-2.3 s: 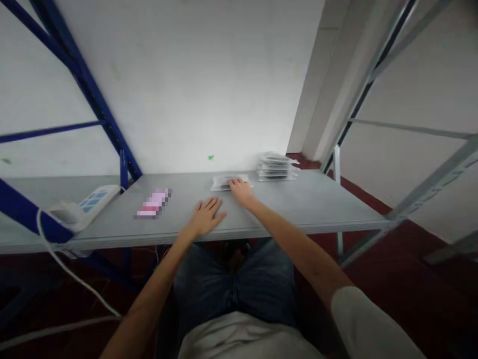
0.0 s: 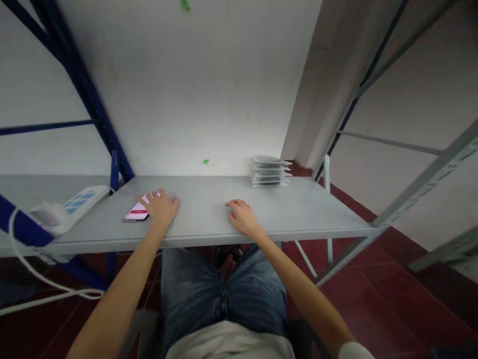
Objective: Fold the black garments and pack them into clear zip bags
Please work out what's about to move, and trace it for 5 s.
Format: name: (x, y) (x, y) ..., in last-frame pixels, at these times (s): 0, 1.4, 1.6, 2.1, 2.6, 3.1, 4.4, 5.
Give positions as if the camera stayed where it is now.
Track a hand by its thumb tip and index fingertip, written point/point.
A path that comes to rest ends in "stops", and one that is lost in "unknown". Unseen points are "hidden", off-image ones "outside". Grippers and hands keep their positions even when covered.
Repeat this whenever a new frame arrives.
left hand: (175, 197)/(162, 191) (216, 215)/(216, 206) stops

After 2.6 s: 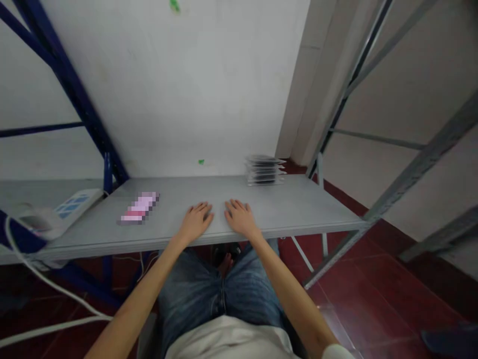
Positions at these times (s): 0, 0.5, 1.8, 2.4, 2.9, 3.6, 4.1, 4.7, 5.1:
clear zip bag: (263, 159) (263, 159) (263, 159) (263, 159) (263, 159) (263, 159) (260, 160) (257, 164) (217, 191)
left hand: (211, 214)/(212, 207) (212, 214)/(213, 206) (212, 214)/(212, 206) (212, 214)/(212, 206) (212, 214)/(210, 200) (213, 215)/(212, 205) (213, 214)/(213, 205) (213, 214)/(210, 202) (211, 213)/(205, 195)
right hand: (226, 212)/(225, 203) (226, 212)/(225, 203) (226, 212)/(225, 203) (226, 212)/(225, 203) (221, 213)/(225, 202) (220, 215)/(225, 203) (257, 168)/(257, 156) (261, 168)/(256, 161) (227, 200)/(220, 191)

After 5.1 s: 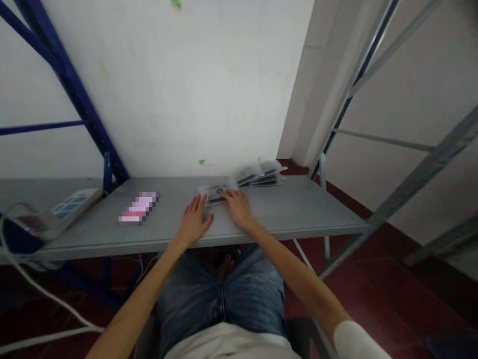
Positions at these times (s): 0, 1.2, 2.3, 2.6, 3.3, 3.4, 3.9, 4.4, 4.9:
clear zip bag: (217, 192) (219, 200) (225, 206) (226, 206) (229, 210) (225, 210) (205, 196) (210, 193) (210, 194)
black garment: (217, 194) (219, 203) (226, 207) (226, 207) (236, 209) (241, 207) (237, 203) (216, 207) (221, 205)
left hand: (211, 214)/(206, 196) (209, 210)/(211, 211) (220, 222)/(215, 203) (222, 224)/(215, 203) (224, 228)/(224, 207) (220, 227)/(220, 207) (198, 199)/(203, 196) (196, 196)/(200, 197) (206, 200)/(208, 196)
right hand: (228, 201)/(220, 192) (238, 205)/(236, 206) (238, 211)/(235, 209) (236, 212)/(235, 210) (238, 208)/(239, 211) (244, 206)/(245, 208) (247, 205)/(247, 202) (225, 215)/(222, 205) (225, 224)/(223, 208)

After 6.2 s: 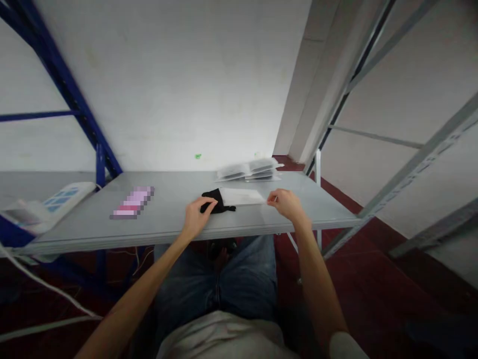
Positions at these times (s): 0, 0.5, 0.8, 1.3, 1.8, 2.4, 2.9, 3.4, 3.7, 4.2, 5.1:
clear zip bag: (243, 196) (277, 194) (286, 196) (306, 201) stops
black garment: (215, 201) (219, 200) (220, 200) (226, 201) (216, 202) (211, 201) (213, 197) (209, 206) (212, 205) (210, 208) (215, 202)
left hand: (214, 201)/(215, 202) (215, 209)/(216, 203) (213, 208)/(213, 207) (209, 199)/(207, 200) (196, 207)/(202, 194) (178, 196)/(170, 185) (186, 199)/(189, 191) (181, 225)/(182, 223) (180, 205)/(185, 197) (176, 186)/(173, 188) (197, 177)/(198, 178)
right hand: (269, 201)/(269, 202) (292, 195)/(289, 190) unknown

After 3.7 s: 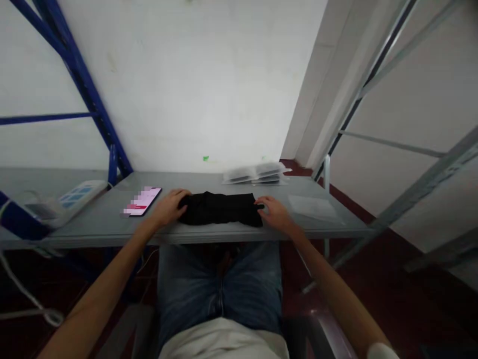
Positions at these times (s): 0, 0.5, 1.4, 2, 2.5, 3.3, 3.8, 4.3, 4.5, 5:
clear zip bag: (241, 175) (241, 175) (241, 175) (241, 175) (239, 175) (226, 196) (228, 197) (233, 196) stops
black garment: hidden hidden hidden hidden (239, 178) (229, 200) (232, 200) (235, 198) (235, 199) (236, 204)
left hand: (187, 206)/(192, 198) (183, 187)/(181, 189) (205, 179)/(205, 179) (215, 200)/(214, 193) (223, 203)/(221, 195) (225, 208)/(227, 208) (236, 208)/(238, 203) (221, 202)/(221, 203) (210, 201)/(209, 203) (222, 210)/(222, 207)
right hand: (259, 210)/(254, 204) (257, 211)/(251, 207) (253, 180)/(251, 178) (239, 194)/(238, 189) (252, 181)/(247, 176) (235, 209)/(232, 205) (246, 204)/(242, 203) (255, 198)/(252, 201) (263, 196)/(259, 197) (243, 210)/(239, 200)

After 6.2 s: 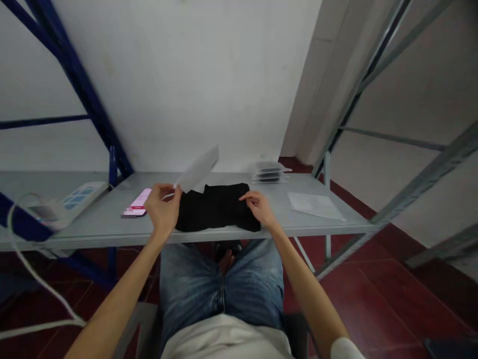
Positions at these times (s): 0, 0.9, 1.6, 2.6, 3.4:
clear zip bag: (197, 171) (230, 194) (238, 190) (311, 198) (313, 200)
left hand: (179, 187)/(174, 188) (223, 212)/(225, 213) (218, 206)/(218, 209) (212, 216)/(212, 206) (216, 218)/(213, 203)
right hand: (247, 200)/(240, 199) (224, 212)/(221, 211) (267, 192)/(267, 190) (312, 202)/(316, 198) (245, 221)/(247, 200)

